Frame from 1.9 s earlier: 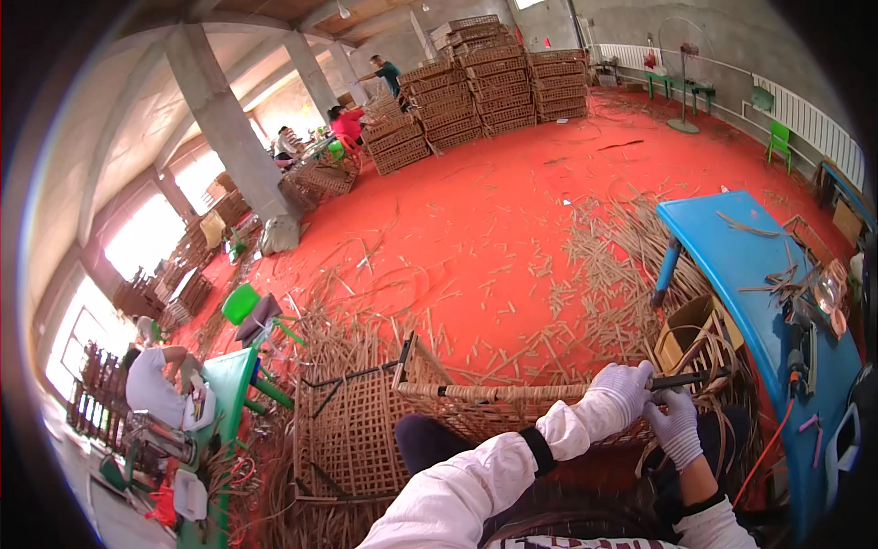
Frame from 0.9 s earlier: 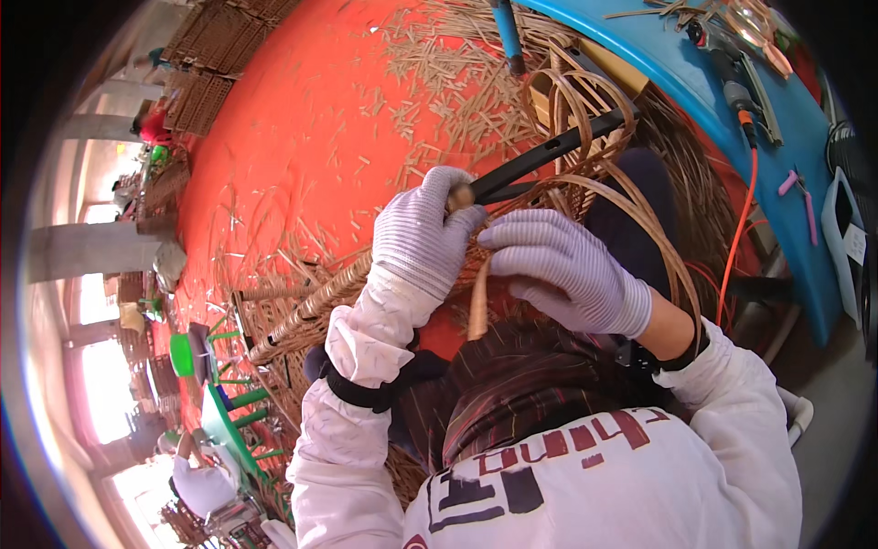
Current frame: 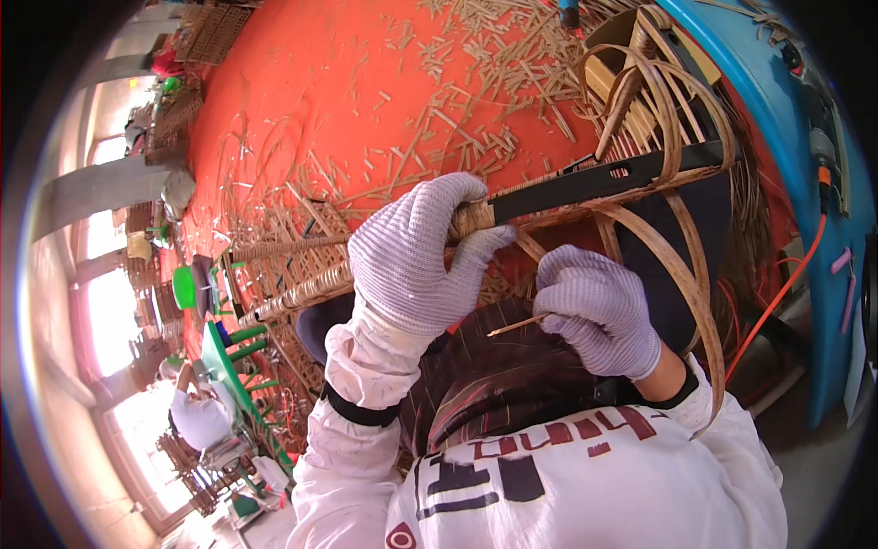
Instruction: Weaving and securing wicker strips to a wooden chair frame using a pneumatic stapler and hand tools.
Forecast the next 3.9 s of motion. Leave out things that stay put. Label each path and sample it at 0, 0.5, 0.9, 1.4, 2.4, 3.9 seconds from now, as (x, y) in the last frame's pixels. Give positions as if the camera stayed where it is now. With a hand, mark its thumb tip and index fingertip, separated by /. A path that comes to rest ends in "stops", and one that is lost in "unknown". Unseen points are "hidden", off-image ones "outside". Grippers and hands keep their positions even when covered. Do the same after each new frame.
woven wicker frame with black rim: (439, 247) (440, 253) (450, 259) (419, 296) (431, 290) (443, 292)
flat tan wicker strip: (535, 281) (525, 291) (522, 278) (527, 280) (510, 184) (611, 168)
left hand: (505, 230)/(474, 192) (371, 229)/(356, 200) (338, 254)/(331, 243) (486, 247)/(454, 205) (530, 213)/(476, 211) (515, 206)/(478, 206)
right hand: (533, 328)/(537, 310) (538, 300)/(537, 283) (536, 289)/(538, 275) (541, 294)/(546, 281) (447, 60)/(445, 93) (583, 214)/(555, 180)

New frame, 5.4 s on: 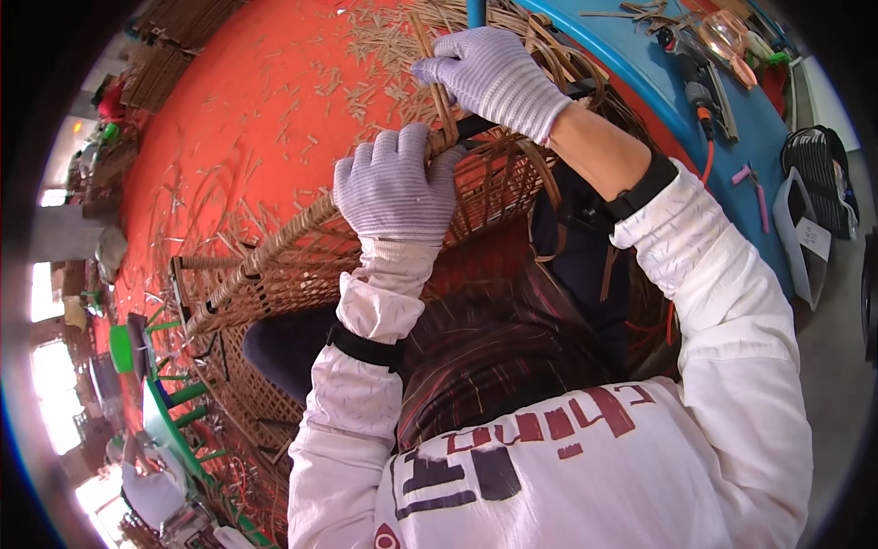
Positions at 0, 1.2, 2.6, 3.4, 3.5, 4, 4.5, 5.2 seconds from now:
woven wicker frame with black rim: (391, 233) (397, 222) (389, 216) (378, 205) (384, 204) (414, 177) (417, 167) (420, 167)
flat tan wicker strip: (439, 93) (436, 132) (453, 233) (480, 201) (483, 212) (477, 192) (488, 199) (453, 144)
left hand: (456, 150)/(426, 137) (460, 143)/(441, 121) (451, 141)/(446, 119) (455, 150)/(440, 126) (452, 158)/(445, 122) (448, 172)/(463, 127) (448, 159)/(459, 131) (462, 161)/(465, 123)
right hand: (412, 69)/(438, 76) (426, 111)/(419, 105) (465, 158)/(463, 154) (477, 202)/(488, 207) (479, 204)/(488, 207) (483, 213)/(487, 216) (498, 216)/(505, 231) (515, 114)/(508, 147)

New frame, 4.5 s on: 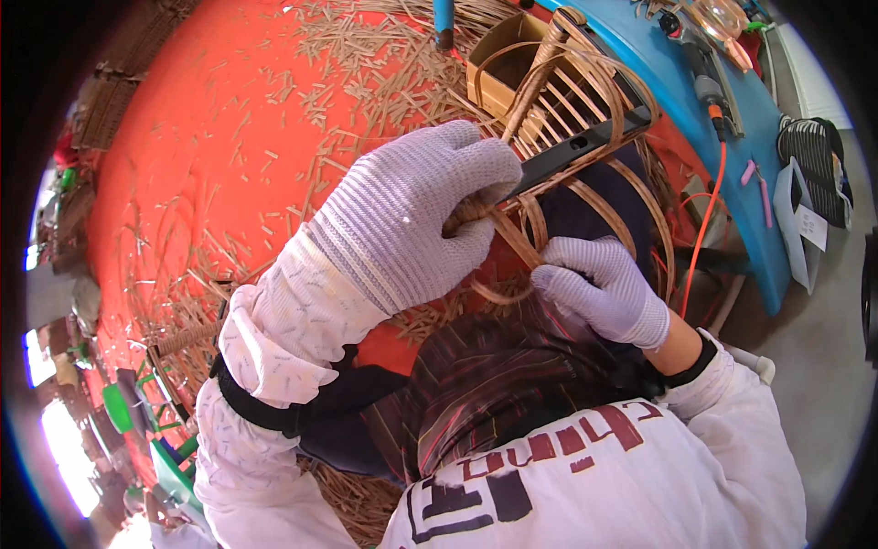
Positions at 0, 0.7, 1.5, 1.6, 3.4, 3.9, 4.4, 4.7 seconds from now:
woven wicker frame with black rim: (439, 233) (445, 236) (441, 266) (441, 267) (444, 253) (452, 228) (449, 240) (450, 242)
gray pneumatic stapler: (702, 66) (702, 66) (702, 66) (702, 66) (702, 66) (697, 35) (837, 166) (721, 243)
flat tan wicker strip: (521, 254) (484, 199) (474, 124) (473, 123) (444, 172) (470, 134) hidden hidden
left hand: (476, 215)/(493, 181) (497, 220)/(499, 170) (493, 155)/(472, 162) (493, 154)/(474, 161) (446, 162)/(429, 182) (489, 152)/(472, 171) (505, 150)/(484, 153) (497, 145)/(475, 141)
right hand: (538, 279)/(543, 289) (579, 169)/(569, 215) (545, 253)/(545, 229) (546, 242)/(548, 215) (760, 126)/(759, 111) (705, 64)/(715, 47) (854, 187)/(814, 167) (729, 301)/(728, 291)

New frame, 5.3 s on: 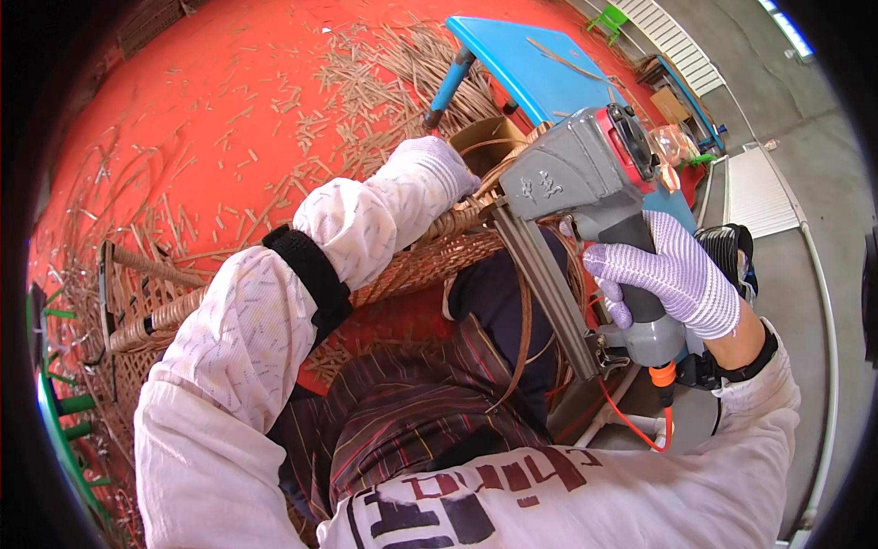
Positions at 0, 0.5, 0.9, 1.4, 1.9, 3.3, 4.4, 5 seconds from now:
woven wicker frame with black rim: (418, 254) (409, 259) (412, 263) (386, 270) (385, 272) (404, 271) (401, 260) (412, 275)
gray pneumatic stapler: (590, 213) (578, 211) (665, 217) (626, 188) stops
pink-handled cutters: (660, 275) (660, 275) (660, 275) (660, 275) (639, 253) (524, 229) (663, 222) (660, 286)
left hand: (475, 188)/(453, 187) (465, 188)/(446, 189) (463, 175)/(446, 190) (418, 178)/(407, 192) (448, 177)/(436, 190) (476, 176)/(474, 166) (412, 116)/(410, 105) (426, 223)/(416, 202)
right hand: (589, 255)/(617, 285) (573, 252)/(597, 278) (657, 214)/(653, 220) (643, 187)/(648, 192) (643, 254)/(649, 266) (539, 236)/(515, 193) (646, 218)/(662, 205) (539, 265)/(536, 225)

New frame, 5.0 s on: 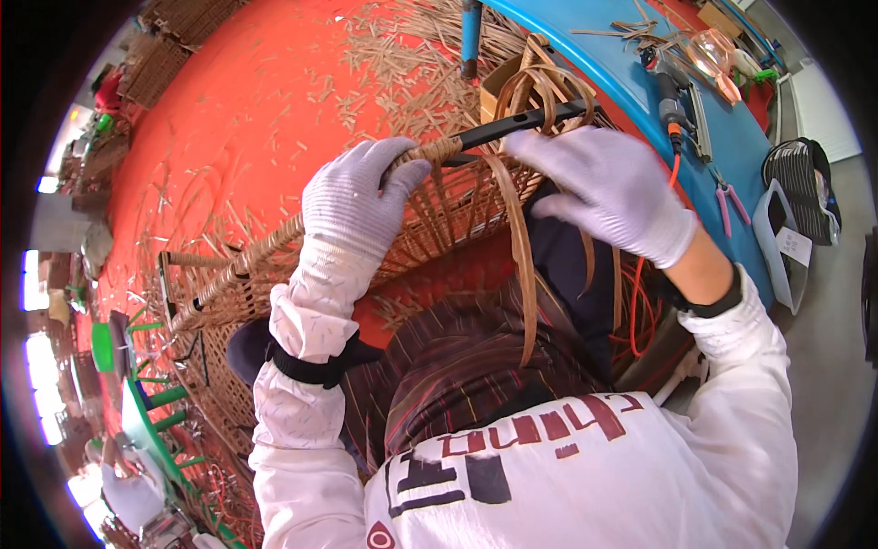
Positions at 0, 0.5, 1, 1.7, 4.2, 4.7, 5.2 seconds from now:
woven wicker frame with black rim: (412, 220) (373, 252) (382, 244) (373, 199) (293, 185) (314, 162) (406, 189)
left hand: (417, 165)/(405, 148) (432, 167)/(407, 159) (478, 157)/(448, 144) (340, 72)/(327, 74) (139, 128)/(143, 122) (200, 104)/(199, 90) (410, 124)/(402, 97)
right hand: (556, 188)/(529, 140) (458, 131)/(443, 125) (441, 101)/(437, 97) (503, 104)/(489, 100) (449, 213)/(448, 197) (466, 195)/(474, 196) (543, 169)/(552, 174)

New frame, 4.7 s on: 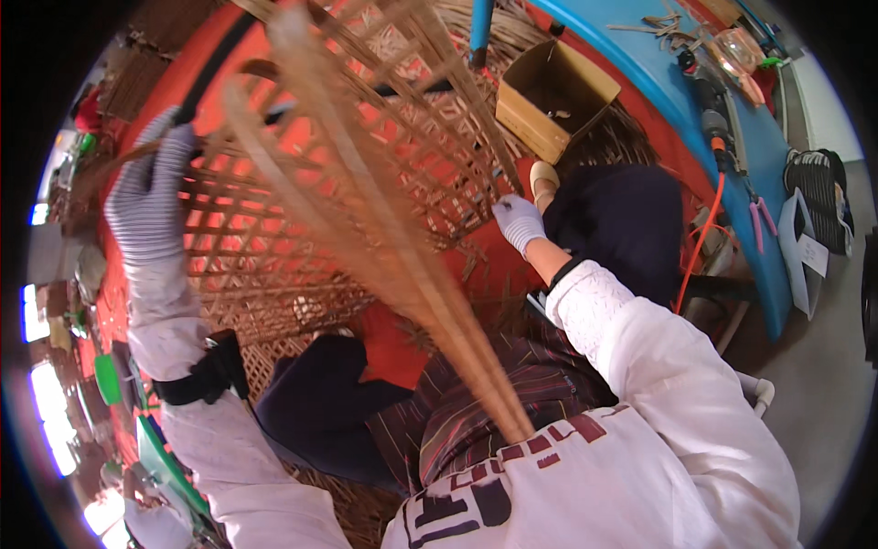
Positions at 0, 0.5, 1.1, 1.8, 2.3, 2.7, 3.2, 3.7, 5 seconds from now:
woven wicker frame with black rim: (329, 185) (456, 228) (482, 294) (442, 309) (476, 307) (482, 304) (452, 310) (434, 329) (376, 330)
left hand: (179, 134)/(176, 114) (468, 154)/(456, 117) (492, 221)/(489, 185) (538, 204)/(530, 152) (545, 205)/(540, 191) (539, 187)/(524, 180) (533, 190)/(520, 161) (536, 308)/(538, 244) (543, 261)/(485, 242)
right hand: (493, 204)/(499, 203) (597, 193)/(603, 196) (604, 243)/(593, 224) (580, 199)/(588, 143) (606, 194)/(632, 169) (678, 161)/(659, 157) (595, 302)/(597, 241) (740, 241)/(683, 249) (607, 184)/(547, 255)

